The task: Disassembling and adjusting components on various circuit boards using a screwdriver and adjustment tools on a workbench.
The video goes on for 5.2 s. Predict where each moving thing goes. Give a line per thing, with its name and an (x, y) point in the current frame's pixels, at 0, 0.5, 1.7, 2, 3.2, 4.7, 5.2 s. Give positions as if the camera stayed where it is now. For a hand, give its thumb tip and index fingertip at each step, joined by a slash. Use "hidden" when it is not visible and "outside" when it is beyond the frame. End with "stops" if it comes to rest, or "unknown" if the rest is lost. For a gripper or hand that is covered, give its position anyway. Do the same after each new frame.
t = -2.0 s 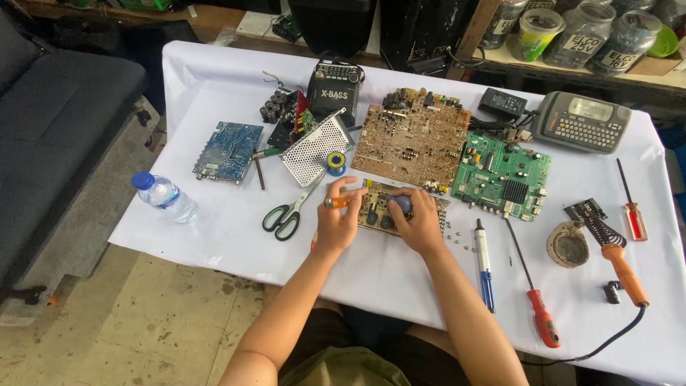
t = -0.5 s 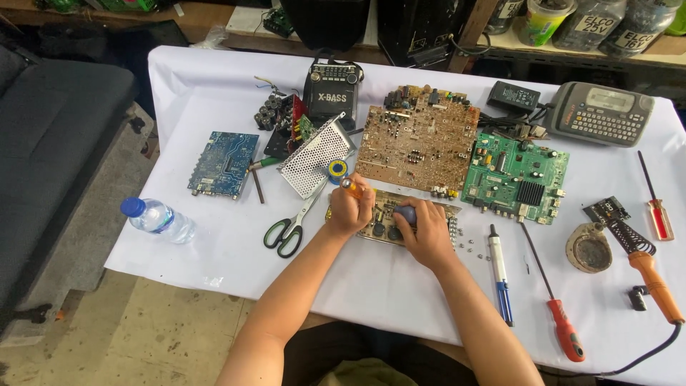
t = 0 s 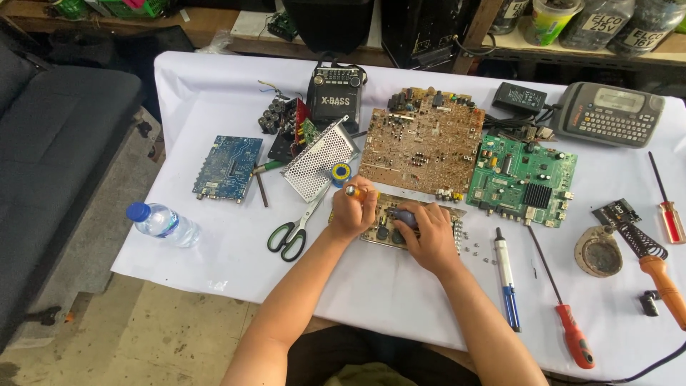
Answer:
blue-handled screwdriver: (405, 218) (418, 216) (416, 216) (416, 217) (422, 214) (421, 210) (417, 212)
left hand: (374, 191)/(372, 194) (379, 195)/(380, 199) (384, 199)/(384, 181) (381, 199)/(381, 179) (384, 200)/(380, 174) stops
right hand: (395, 221)/(401, 208) (405, 212)/(411, 203) stops

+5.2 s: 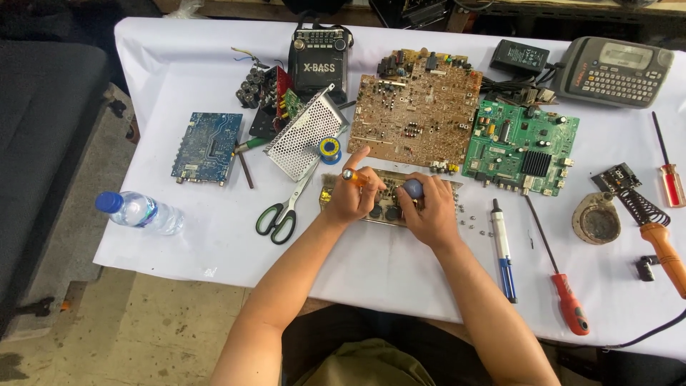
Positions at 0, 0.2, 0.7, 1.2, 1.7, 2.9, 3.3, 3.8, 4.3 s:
blue-handled screwdriver: (412, 189) (409, 190) (404, 190) (406, 192) (399, 192) (389, 197) (391, 194) (389, 196) (387, 199)
left hand: (375, 182)/(370, 147) (375, 182)/(371, 146) (374, 181)/(369, 147) (368, 177)/(360, 144) (369, 173)/(359, 141) (365, 168)/(356, 139) (365, 171)/(356, 139) (366, 172)/(358, 140) (369, 175)/(361, 143)
right hand: (399, 188)/(407, 177) (396, 191)/(403, 178) (392, 194)/(400, 179) (391, 194)/(398, 181) (388, 197)/(394, 182) (381, 203)/(386, 185) (385, 200)/(390, 179) (383, 203)/(387, 182) (382, 205)/(385, 184)

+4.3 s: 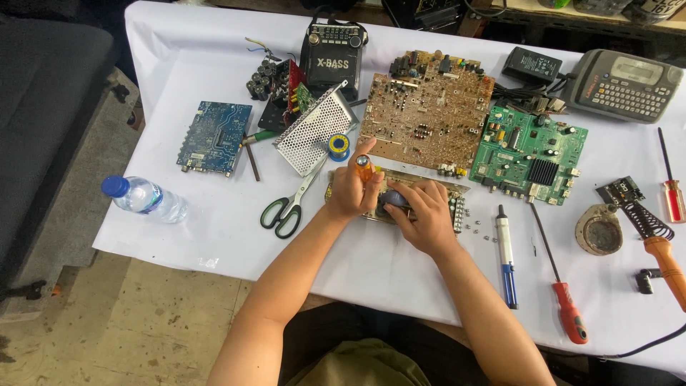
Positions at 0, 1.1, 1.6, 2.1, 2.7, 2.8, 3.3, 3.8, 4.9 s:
blue-handled screwdriver: (394, 198) (396, 196) (409, 190) (407, 187) (406, 186) (405, 187) (405, 187) (405, 188) (413, 185)
right hand: (389, 204)/(393, 183) (388, 203)/(393, 177) (401, 196)/(409, 172) (400, 193)/(406, 171) (398, 194)/(406, 170) (398, 194)/(405, 170) (396, 195)/(404, 172) (394, 195)/(407, 176) (402, 190)/(414, 172)

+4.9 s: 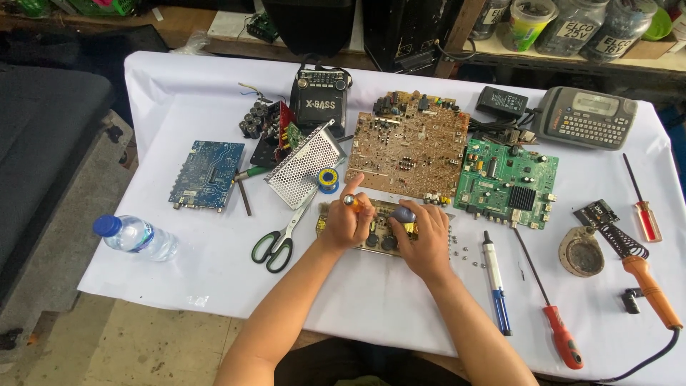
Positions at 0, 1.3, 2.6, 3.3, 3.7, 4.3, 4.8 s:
blue-handled screwdriver: (403, 214) (447, 203) (438, 210) (424, 211) (420, 211) stops
left hand: (371, 206)/(365, 175) (375, 209)/(372, 191) (376, 208)/(370, 182) (372, 209)/(363, 184) (377, 209)/(369, 183) (375, 205)/(367, 180) (372, 205)/(364, 180)
right hand: (393, 219)/(403, 202) (431, 203)/(449, 190) (421, 207)/(434, 201) (409, 209)/(421, 200) (404, 211)/(416, 200) stops

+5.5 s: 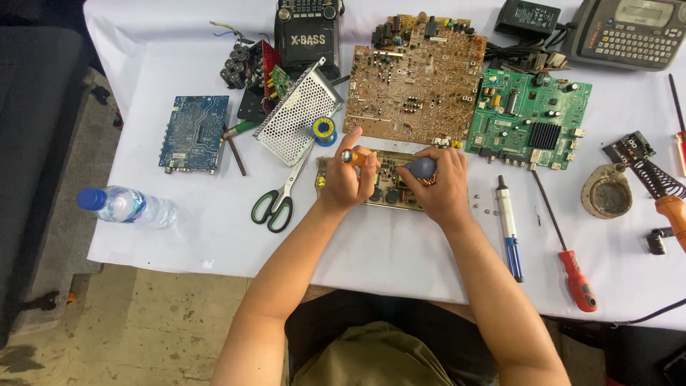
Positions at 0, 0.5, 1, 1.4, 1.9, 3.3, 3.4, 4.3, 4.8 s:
right hand: (401, 168)/(422, 156) (395, 172)/(413, 153) (394, 173)/(407, 154) (394, 171)/(406, 149) (394, 171)/(407, 149) (395, 169)/(407, 149) (396, 169)/(409, 149) (403, 163)/(422, 145) (402, 162)/(422, 146)

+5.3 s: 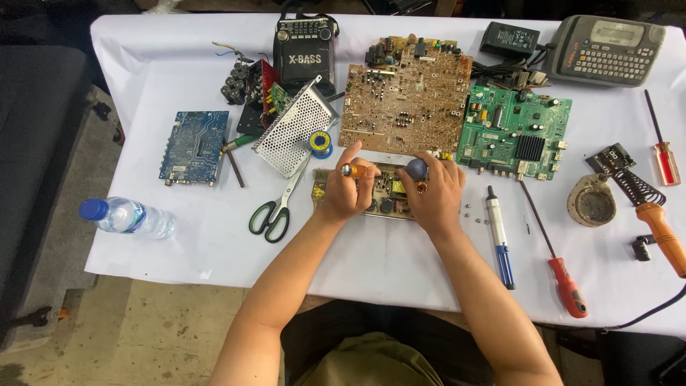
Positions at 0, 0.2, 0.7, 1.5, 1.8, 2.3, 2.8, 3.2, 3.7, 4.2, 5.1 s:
orange-handled screwdriver: (353, 170) (357, 168) (356, 169) (356, 170) (358, 169) (356, 170) (361, 170) (363, 170) (361, 171) (360, 174) (371, 179)
blue-handled screwdriver: (416, 168) (420, 167) (424, 166) (425, 165) (421, 167) (420, 167) (419, 167) (422, 166) (426, 165) (440, 161) (442, 164)
left hand: (371, 171)/(360, 144) (373, 168)/(363, 141) (372, 169)/(363, 141) (372, 170)/(363, 143) (373, 168)/(366, 141) (376, 169)/(365, 142) (380, 172)/(369, 141) (380, 171)/(370, 141) (379, 173)/(367, 142) (379, 177)/(370, 146) (389, 182)/(384, 149)
right hand: (397, 171)/(417, 155) (402, 169)/(421, 154) (406, 167)/(426, 154) (409, 167)/(428, 152) (405, 169)/(422, 154) (403, 170)/(422, 153) (402, 171)/(422, 152) (405, 167)/(424, 150) (409, 166)/(426, 149) (424, 162)/(440, 144) (427, 164)/(441, 151)

